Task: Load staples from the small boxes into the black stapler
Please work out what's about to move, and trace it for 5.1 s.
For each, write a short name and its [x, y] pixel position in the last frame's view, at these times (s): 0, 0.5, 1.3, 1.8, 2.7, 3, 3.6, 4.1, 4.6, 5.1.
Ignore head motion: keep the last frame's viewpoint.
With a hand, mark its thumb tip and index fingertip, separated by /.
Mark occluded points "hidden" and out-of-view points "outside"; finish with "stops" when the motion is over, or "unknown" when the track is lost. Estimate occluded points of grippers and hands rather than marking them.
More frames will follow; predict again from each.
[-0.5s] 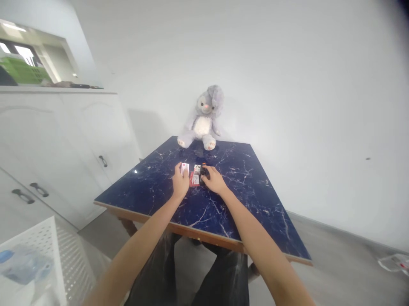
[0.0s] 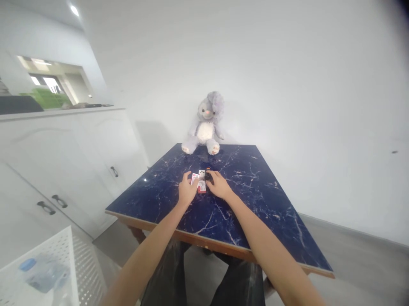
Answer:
black stapler: [208, 177] [208, 177] [209, 177] [208, 178] [206, 175] [206, 174] [206, 176] [206, 175] [207, 174] [227, 172]
red and white staple box: [194, 178] [202, 183] [201, 186] [199, 182] [199, 180] [199, 180] [200, 181] [200, 180] [201, 179] [222, 176]
red and white staple box: [202, 191] [202, 191] [202, 193] [199, 188] hidden hidden hidden hidden [201, 185] [222, 182]
small white patterned box: [202, 173] [202, 173] [202, 173] [201, 173] [199, 171] [199, 171] [200, 171] [200, 171] [201, 171] [221, 168]
left hand: [196, 179]/[192, 173] [201, 181]/[197, 178] [201, 194]/[195, 176] [202, 190]/[200, 175] [204, 187]/[198, 183] [201, 186]/[195, 187] [199, 186]/[199, 184] [199, 186]/[199, 186] [202, 187]/[197, 169] [223, 184]/[220, 168]
right hand: [209, 182]/[206, 172] [210, 183]/[206, 172] [214, 184]/[212, 172] [214, 185]/[210, 174] [213, 184]/[209, 179] [212, 184]/[208, 178] [212, 183]/[208, 181] [212, 183]/[208, 180] [213, 183]/[210, 178] [233, 183]/[229, 166]

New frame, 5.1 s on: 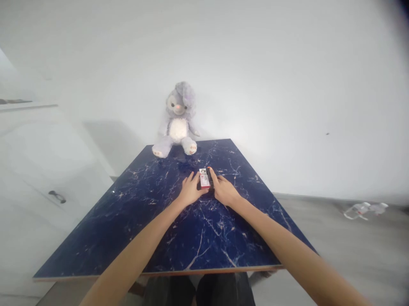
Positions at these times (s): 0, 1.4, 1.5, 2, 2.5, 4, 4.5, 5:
black stapler: [210, 177] [235, 163] [235, 165] [235, 165] [235, 165] [213, 168] [159, 175] [160, 174]
red and white staple box: [204, 181] [231, 170] [233, 170] [233, 170] [233, 170] [211, 173] [155, 177] [156, 179]
red and white staple box: [205, 188] [232, 176] [234, 175] [234, 175] [234, 175] [213, 179] [157, 184] [157, 186]
small white patterned box: [203, 172] [221, 163] [222, 163] [224, 162] [226, 162] [203, 166] [147, 170] [155, 170]
left hand: [207, 190]/[201, 172] [195, 169]/[195, 166] [196, 170]/[197, 167] [194, 167]/[197, 170] [195, 173]/[198, 169] [161, 180]/[166, 179] [147, 175]/[153, 172] [150, 171]/[156, 170]
right hand: [217, 188]/[211, 170] [226, 172]/[221, 167] [217, 169]/[213, 165] [225, 161]/[225, 159] [197, 173]/[195, 166] [216, 167]/[216, 168] [165, 169]/[164, 172] [164, 173]/[165, 175]

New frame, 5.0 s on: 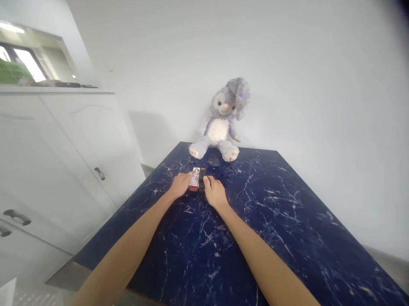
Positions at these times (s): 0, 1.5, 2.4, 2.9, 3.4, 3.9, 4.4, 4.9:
black stapler: [202, 178] [203, 176] [213, 179] [222, 191] [223, 192] [221, 193] [223, 196] [218, 192]
left hand: [190, 172]/[194, 171] [197, 189]/[195, 176] [196, 188]/[196, 175] [211, 200]/[213, 185] [210, 196]/[212, 187] [209, 196]/[208, 188] [209, 197]/[209, 190] [204, 195]/[204, 187]
right hand: [206, 178]/[205, 180] [203, 185]/[206, 176] [219, 187]/[219, 181] [230, 201]/[229, 194] [233, 200]/[232, 198] [232, 200]/[231, 199] [237, 202]/[235, 202] [240, 202]/[236, 200]

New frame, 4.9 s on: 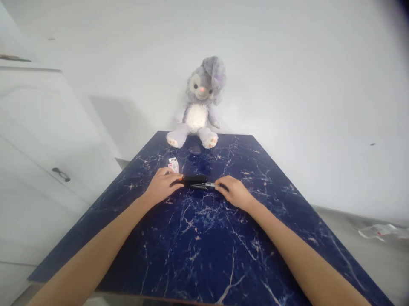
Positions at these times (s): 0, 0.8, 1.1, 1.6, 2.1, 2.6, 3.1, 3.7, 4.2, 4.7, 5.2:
red and white staple box: [174, 167] [172, 168] [160, 169] [158, 175] stops
red and white staple box: hidden [173, 173] [173, 173] [173, 173] [175, 171] [202, 190] [201, 187] [201, 194] [197, 187] stops
left hand: [182, 185]/[182, 178] [169, 174]/[166, 161] [158, 169]/[154, 160] [158, 172]/[154, 164] [173, 176]/[174, 173] [193, 188]/[195, 181] [192, 186]/[196, 182] [191, 188]/[192, 186] [188, 183]/[187, 182] [188, 184]/[189, 184] [189, 186]/[190, 186]
right hand: [217, 188]/[214, 186] [219, 189]/[211, 187] [218, 189]/[210, 187] [226, 176]/[223, 175] [233, 175]/[229, 173] [221, 187]/[213, 178] [223, 185]/[214, 179] [212, 193]/[208, 189] [218, 187]/[215, 184] [211, 195]/[205, 191] [213, 191]/[213, 180]

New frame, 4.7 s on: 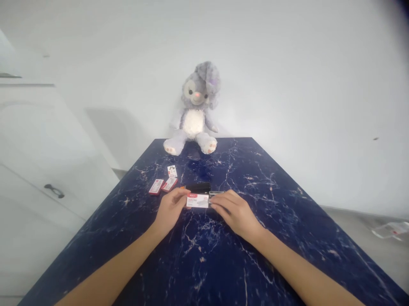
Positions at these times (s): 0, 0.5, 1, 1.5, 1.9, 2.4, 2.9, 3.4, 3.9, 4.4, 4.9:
red and white staple box: [197, 201] [200, 201] [200, 201] [203, 204] [208, 210] [207, 214] [204, 219] [201, 212] [203, 213] [197, 210] [199, 215]
left hand: [189, 195]/[190, 194] [190, 197]/[191, 197] [191, 198]/[192, 198] [196, 203]/[197, 200] [202, 219]/[203, 207] [203, 230]/[204, 198] [203, 238]/[206, 204] [202, 226]/[201, 200] [203, 227]/[203, 196] [198, 218]/[199, 197] [200, 223]/[204, 202]
right hand: [215, 206]/[208, 202] [217, 202]/[216, 189] [220, 196]/[222, 188] [221, 195]/[218, 191] [218, 196]/[214, 196] [213, 205]/[206, 200] [210, 210]/[206, 206] [206, 232]/[202, 204] [207, 231]/[204, 199] [208, 222]/[204, 200] [206, 225]/[202, 202]

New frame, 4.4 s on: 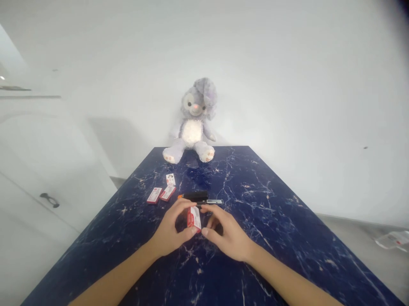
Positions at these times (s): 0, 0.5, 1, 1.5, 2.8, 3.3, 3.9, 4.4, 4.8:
red and white staple box: [194, 218] [196, 223] [199, 223] [195, 217] [175, 198] [175, 198] [190, 214] [197, 228] [196, 229]
left hand: [195, 228]/[197, 206] [197, 233]/[201, 211] [193, 234]/[202, 211] [193, 225]/[199, 205] [172, 207]/[179, 193] [172, 209]/[179, 194] [179, 224]/[195, 209] [184, 227]/[200, 217] [182, 204]/[185, 193]
right hand: [205, 231]/[201, 209] [203, 234]/[199, 211] [205, 238]/[199, 209] [203, 238]/[198, 210] [215, 206]/[208, 204] [211, 203]/[208, 204] [211, 203]/[208, 205] [211, 203]/[208, 205] [209, 202]/[208, 200]

